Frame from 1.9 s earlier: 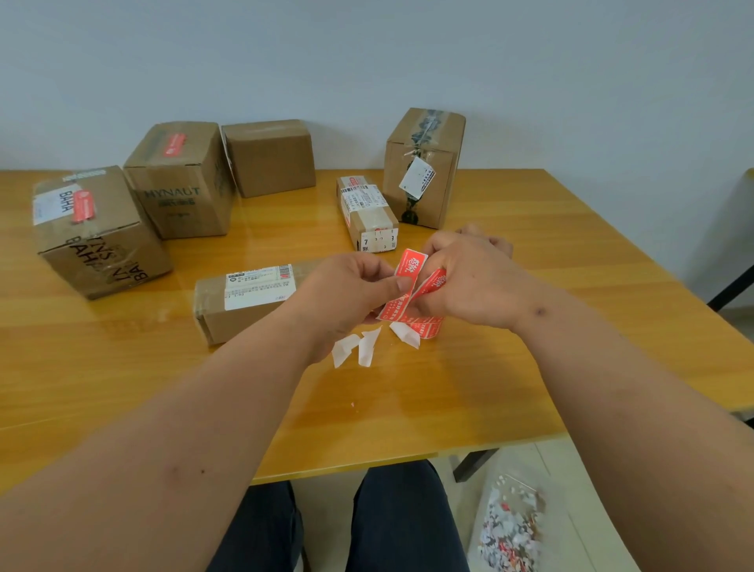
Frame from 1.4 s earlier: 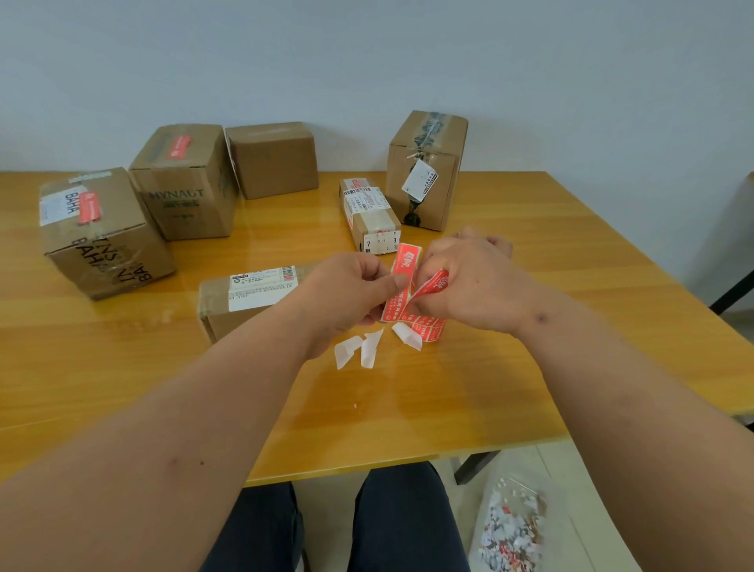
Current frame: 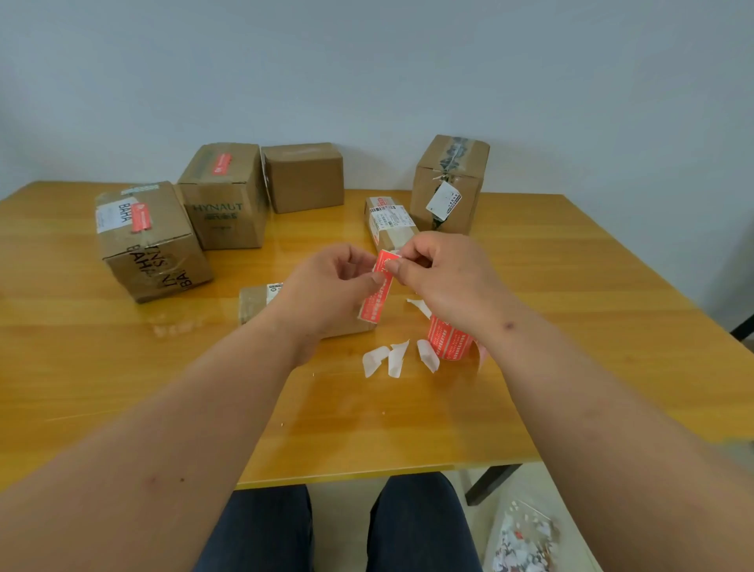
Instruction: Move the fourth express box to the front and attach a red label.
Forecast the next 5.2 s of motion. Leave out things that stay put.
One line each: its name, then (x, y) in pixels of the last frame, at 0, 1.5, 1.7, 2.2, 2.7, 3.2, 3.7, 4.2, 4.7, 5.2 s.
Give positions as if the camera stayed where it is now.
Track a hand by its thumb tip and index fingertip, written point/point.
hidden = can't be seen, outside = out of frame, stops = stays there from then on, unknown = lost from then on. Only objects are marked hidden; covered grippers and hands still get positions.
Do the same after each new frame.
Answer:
red label sticker: (379, 287) (344, 297) (341, 305) (344, 306) (347, 313) (346, 320) (330, 274) (332, 269) (325, 254) (321, 279)
white backing paper strip: hidden hidden hidden hidden hidden hidden (369, 301) (419, 393) stops
left hand: (387, 271)/(384, 266) (356, 279)/(353, 289) (357, 279)/(354, 293) (357, 281)/(358, 290) (359, 284)/(357, 296) (351, 284)/(354, 300) (297, 258)/(307, 262) (296, 243)/(308, 245) (299, 245)/(313, 247) (300, 272)/(300, 271)
right hand: (383, 254)/(393, 274) (349, 277)/(350, 291) (347, 278)/(349, 295) (353, 278)/(353, 290) (353, 285)/(362, 299) (354, 290)/(364, 305) (397, 301)/(412, 314) (374, 279)/(376, 288) (349, 273)/(335, 267) (340, 279)/(328, 263)

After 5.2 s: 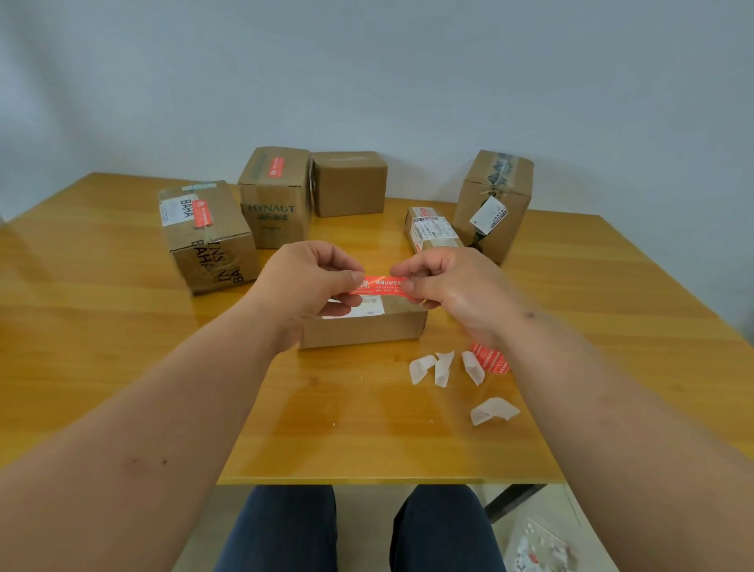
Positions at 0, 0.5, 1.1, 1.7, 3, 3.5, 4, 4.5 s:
red label sticker: (381, 285) (364, 276) (352, 282) (354, 298) stops
left hand: (361, 277)/(362, 276) (340, 273)/(344, 270) (330, 280)/(335, 277) (337, 287)/(332, 277) (335, 289)/(331, 280) (321, 289)/(322, 273) (337, 302)/(319, 273) (315, 282)/(311, 271)
right hand: (399, 286)/(389, 270) (380, 271)/(379, 266) (371, 272)/(366, 267) (375, 284)/(367, 271) (375, 288)/(371, 280) (381, 288)/(371, 279) (367, 295)/(368, 272) (392, 279)/(383, 269)

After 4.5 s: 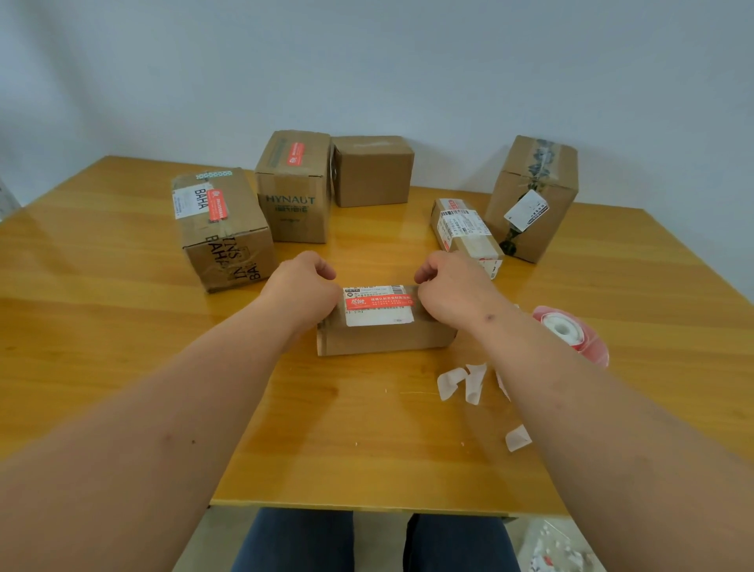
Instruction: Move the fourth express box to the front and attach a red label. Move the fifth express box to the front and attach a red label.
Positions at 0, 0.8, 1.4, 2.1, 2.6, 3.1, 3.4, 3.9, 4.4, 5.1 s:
long brown cardboard box: (384, 322) (263, 299) (268, 278) stops
small narrow box with barcode label: (467, 236) (467, 236) (458, 222) (390, 351) (379, 342) stops
roll of red labels: (564, 335) (564, 335) (564, 335) (564, 335) (564, 335) (558, 350) (553, 379) (540, 380) stops
red label sticker: (379, 302) (286, 278) (261, 261) stops
left hand: (337, 283)/(333, 270) (280, 300)/(283, 224) (354, 281)/(370, 218) (359, 360)/(364, 290) (456, 313)/(467, 252) (557, 366)/(558, 316) (549, 366)/(560, 354) (534, 351)/(532, 363) (511, 337)/(519, 361) (520, 333)/(514, 357)
right hand: (420, 282)/(411, 270) (311, 303)/(304, 248) (451, 253)/(463, 236) (443, 376)/(421, 318) (602, 327)/(575, 317) (575, 367)/(562, 359) (555, 364)/(547, 358) (534, 359)/(535, 361) (531, 357)/(530, 355) (524, 359)/(537, 354)

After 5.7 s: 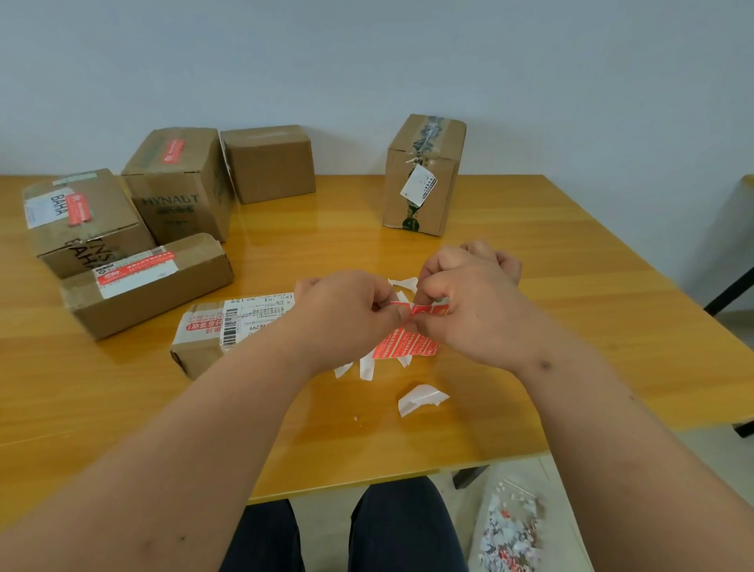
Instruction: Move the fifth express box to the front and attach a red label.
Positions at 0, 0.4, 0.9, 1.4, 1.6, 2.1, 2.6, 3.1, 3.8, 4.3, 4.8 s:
red label sticker: hidden hidden (393, 320) (398, 310) (400, 308) (395, 298) (400, 288) (394, 285) (378, 270) (376, 292) (322, 307)
left hand: (407, 298)/(384, 325) (406, 294)/(384, 320) (409, 301)/(389, 324) (406, 289)/(394, 315) (412, 303)/(392, 322) (400, 290)/(376, 313) (408, 289)/(388, 309) (401, 281)/(381, 305) (384, 265)/(370, 292) (387, 289)/(379, 311) (345, 265)/(343, 276)
right hand: (399, 319)/(412, 313) (402, 323)/(419, 323) (396, 316)/(421, 314) (399, 321)/(421, 314) (395, 318)/(416, 317) (392, 323)/(412, 319) (392, 312)/(403, 300) (391, 314)/(398, 302) (392, 328)/(414, 326) (392, 240)/(393, 255) (349, 258)/(349, 278)

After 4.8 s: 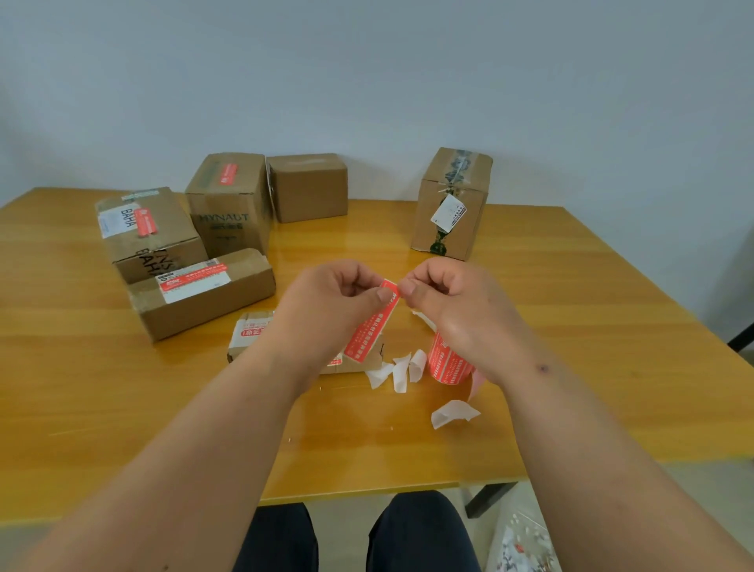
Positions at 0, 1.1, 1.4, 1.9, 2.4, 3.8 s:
red label sticker: (372, 321) (369, 298) (363, 319) (360, 294) (358, 295) (308, 293)
white backing paper strip: hidden hidden hidden (406, 334) (392, 321) (401, 388)
left hand: (395, 284)/(392, 294) (375, 297)/(372, 296) (358, 294)/(362, 301) (329, 278)/(334, 283) (326, 303)/(341, 297) (292, 297)/(296, 291)
right hand: (399, 278)/(397, 295) (371, 294)/(368, 309) (381, 305)/(378, 318) (433, 332)/(437, 346) (418, 296)/(407, 313) (325, 282)/(312, 275)

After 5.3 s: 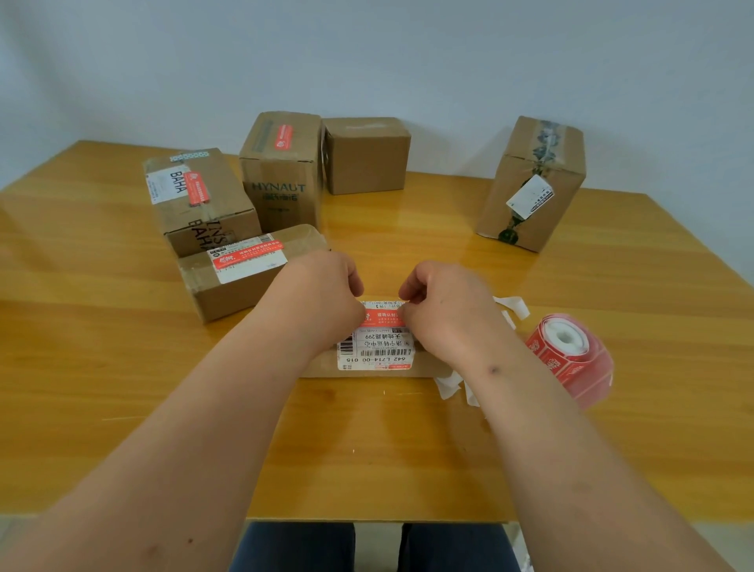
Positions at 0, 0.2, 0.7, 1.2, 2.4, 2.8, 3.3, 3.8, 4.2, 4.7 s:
left hand: (361, 306)/(364, 288) (362, 308)/(366, 286) (356, 309)/(364, 282) (369, 308)/(352, 280) (357, 320)/(351, 272) (341, 285)/(332, 265) (355, 299)/(343, 276) (384, 332)/(348, 276) (351, 309)/(341, 278) (362, 369)/(367, 302)
right hand: (405, 304)/(397, 294) (408, 308)/(394, 296) (409, 306)/(394, 291) (408, 305)/(408, 289) (413, 309)/(409, 284) (412, 291)/(413, 298) (386, 319)/(404, 313) (391, 325)/(409, 297) (424, 307)/(410, 296) (407, 364)/(403, 297)

